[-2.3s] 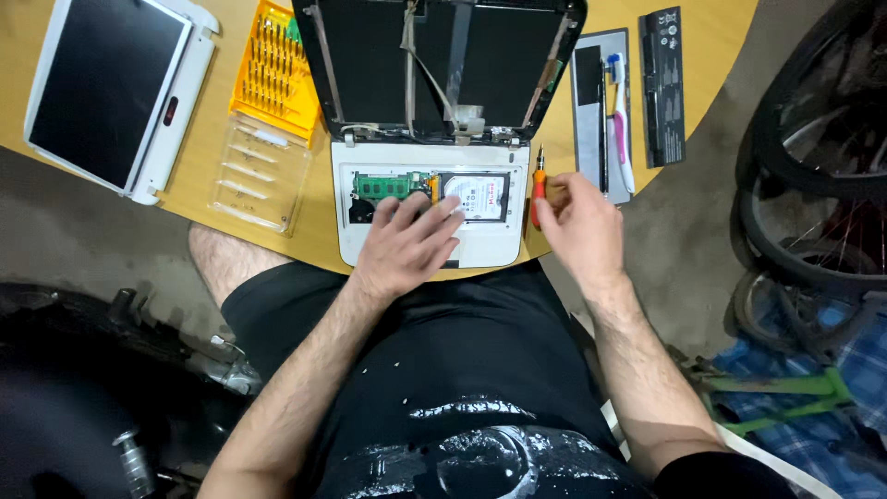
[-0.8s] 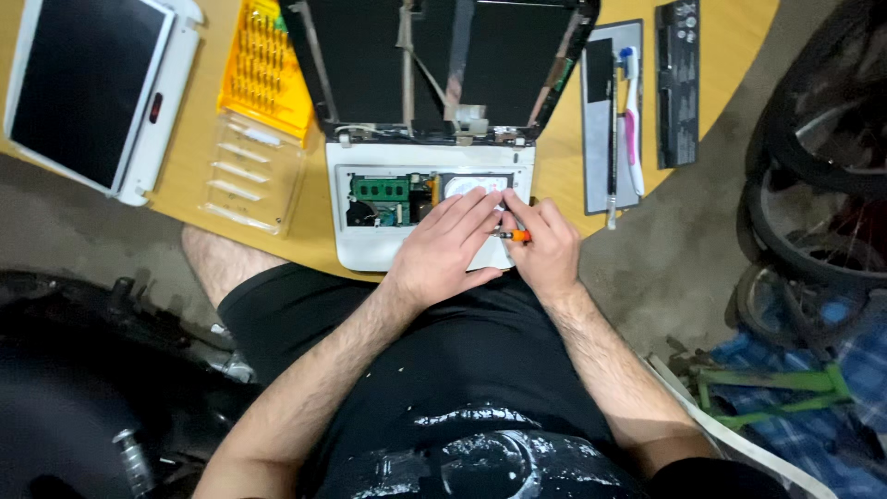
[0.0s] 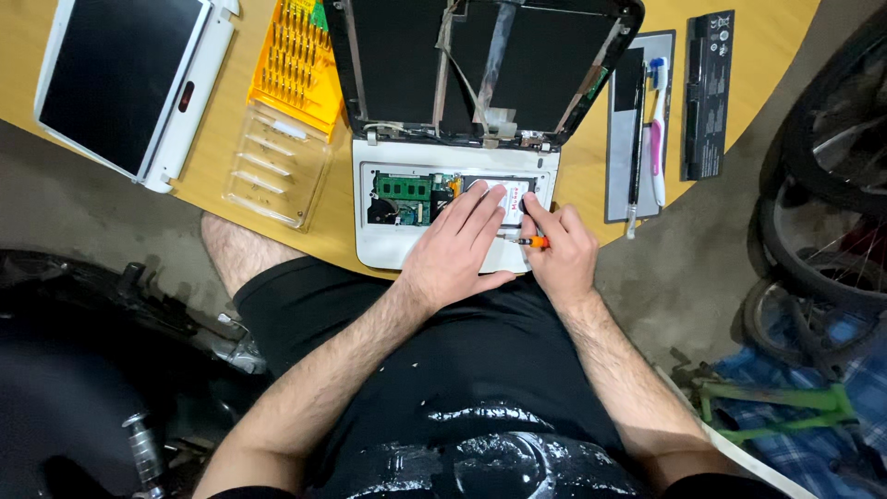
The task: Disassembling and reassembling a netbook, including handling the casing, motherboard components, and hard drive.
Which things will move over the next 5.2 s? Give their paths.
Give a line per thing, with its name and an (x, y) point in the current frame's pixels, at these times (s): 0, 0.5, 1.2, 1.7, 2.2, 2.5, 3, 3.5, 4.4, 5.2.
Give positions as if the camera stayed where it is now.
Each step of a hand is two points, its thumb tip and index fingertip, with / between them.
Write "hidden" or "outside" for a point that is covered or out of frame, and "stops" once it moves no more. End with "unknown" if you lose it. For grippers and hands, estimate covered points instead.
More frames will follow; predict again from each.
orange-handled screwdriver: (535, 241) (532, 241) (531, 241) (532, 240) (534, 239) (533, 238) (476, 238) (319, 180) (545, 205) (547, 336)
hard drive with white label: (498, 201) (498, 201) (498, 201) (498, 201) (498, 201) (498, 201) (498, 201) (498, 201) (485, 202) (504, 280)
left hand: (516, 274)/(502, 208) (515, 272)/(496, 204) (513, 272)/(495, 196) (513, 269)/(494, 196) (513, 270)/(493, 197) (512, 270)/(492, 196) (497, 270)/(474, 208) (440, 246)/(416, 201) (490, 262)/(490, 240) (484, 272)/(474, 226)
right hand: (531, 218)/(527, 198) (529, 218)/(527, 198) (526, 218)/(523, 200) (523, 217)/(523, 197) (524, 218)/(529, 197) (524, 217)/(529, 196) (459, 243)/(464, 230) (304, 196)/(307, 177) (515, 202)/(525, 197) (522, 307)/(527, 314)

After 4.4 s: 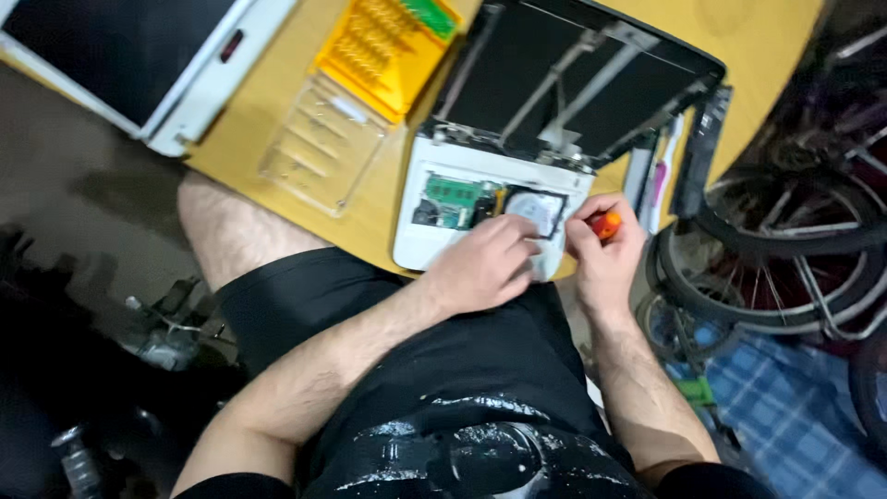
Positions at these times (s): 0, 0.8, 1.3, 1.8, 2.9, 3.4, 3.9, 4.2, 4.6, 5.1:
orange-handled screwdriver: (601, 225) (580, 342) (584, 310) (574, 298) (672, 228) (635, 234) (637, 224) (640, 223) (642, 219) (632, 213)
hard drive with white label: (531, 212) (544, 288) (523, 303) (517, 299) (646, 192) (634, 151) stops
left hand: (537, 270)/(535, 250) (529, 280)/(538, 237) (519, 299)/(512, 283) (503, 291)/(500, 279) (443, 256)/(432, 270) (539, 290)/(551, 253) (535, 280)/(556, 239) stops
right hand: (572, 218)/(581, 215) (561, 314)/(561, 321) (552, 308)/(578, 284) (550, 293)/(551, 273) (646, 212)/(661, 211) (652, 223)/(626, 220) (618, 211)/(638, 214) (622, 208)/(644, 215) (624, 203)/(645, 210) (624, 204)/(639, 208)

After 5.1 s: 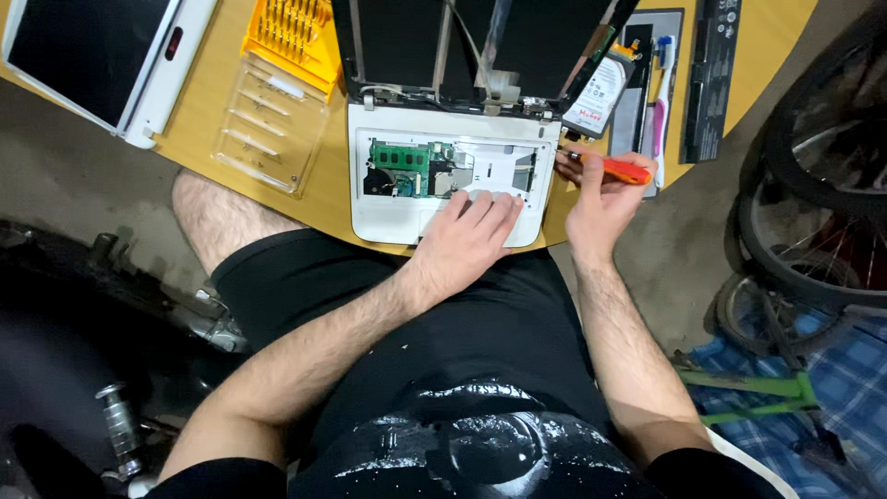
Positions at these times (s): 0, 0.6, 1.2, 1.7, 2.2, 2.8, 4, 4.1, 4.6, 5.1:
orange-handled screwdriver: (614, 168) (605, 168) (616, 160) (615, 157) (610, 153) (621, 141) (555, 182) (555, 180) (549, 184) (565, 174)
left hand: (506, 249)/(516, 205) (518, 248)/(516, 202) (517, 248)/(517, 200) (516, 248)/(518, 201) (515, 249)/(517, 201) (517, 251)/(519, 203) (399, 132)/(357, 79) (401, 132)/(358, 78) (397, 134)/(355, 80) (384, 141)/(353, 88)
right hand: (602, 158)/(624, 161) (577, 155)/(606, 160) (597, 148)/(619, 149) (596, 143)/(618, 145) (581, 140)/(607, 141) (604, 130)/(612, 129) (558, 186)/(550, 176) (558, 185)/(549, 173) (554, 187)/(549, 176) (571, 182)/(566, 171)

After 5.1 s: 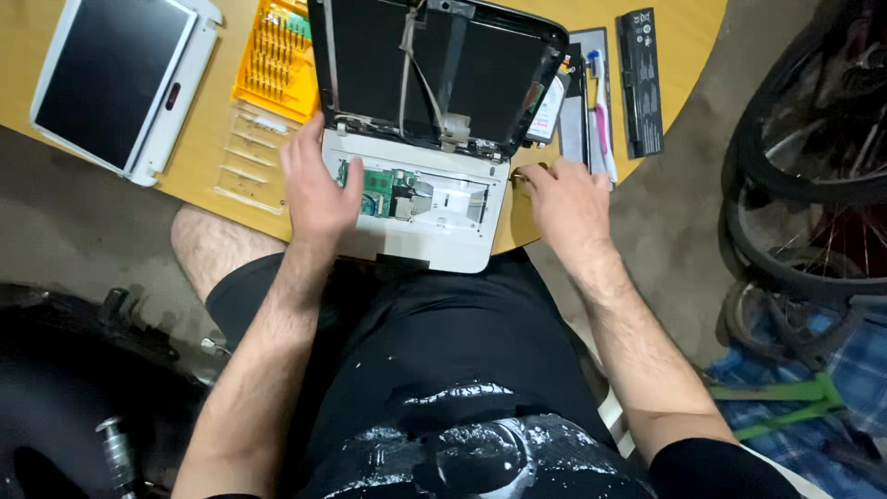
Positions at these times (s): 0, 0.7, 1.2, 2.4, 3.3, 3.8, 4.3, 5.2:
orange-handled screwdriver: (523, 176) (529, 244) (534, 190) (483, 259) (477, 257) (473, 257) (471, 239) (460, 238)
open white netbook with black lid: (419, 143) (413, 140) (378, 149) (395, 162) (397, 160) (398, 160) (394, 160) (397, 148)
left hand: (354, 161)/(321, 116) (299, 129)/(299, 107) (299, 196)/(297, 192) (437, 268)/(423, 241) (427, 242)/(438, 238) (442, 243)/(446, 262) (454, 253)/(426, 234) (425, 223)/(420, 213)
right hand: (528, 183)/(523, 173) (500, 253)/(510, 215) (504, 200)/(514, 168) (472, 258)/(465, 249) (469, 249)/(469, 244) (470, 262)/(467, 249) (476, 248)/(479, 247) (466, 244)/(474, 243)

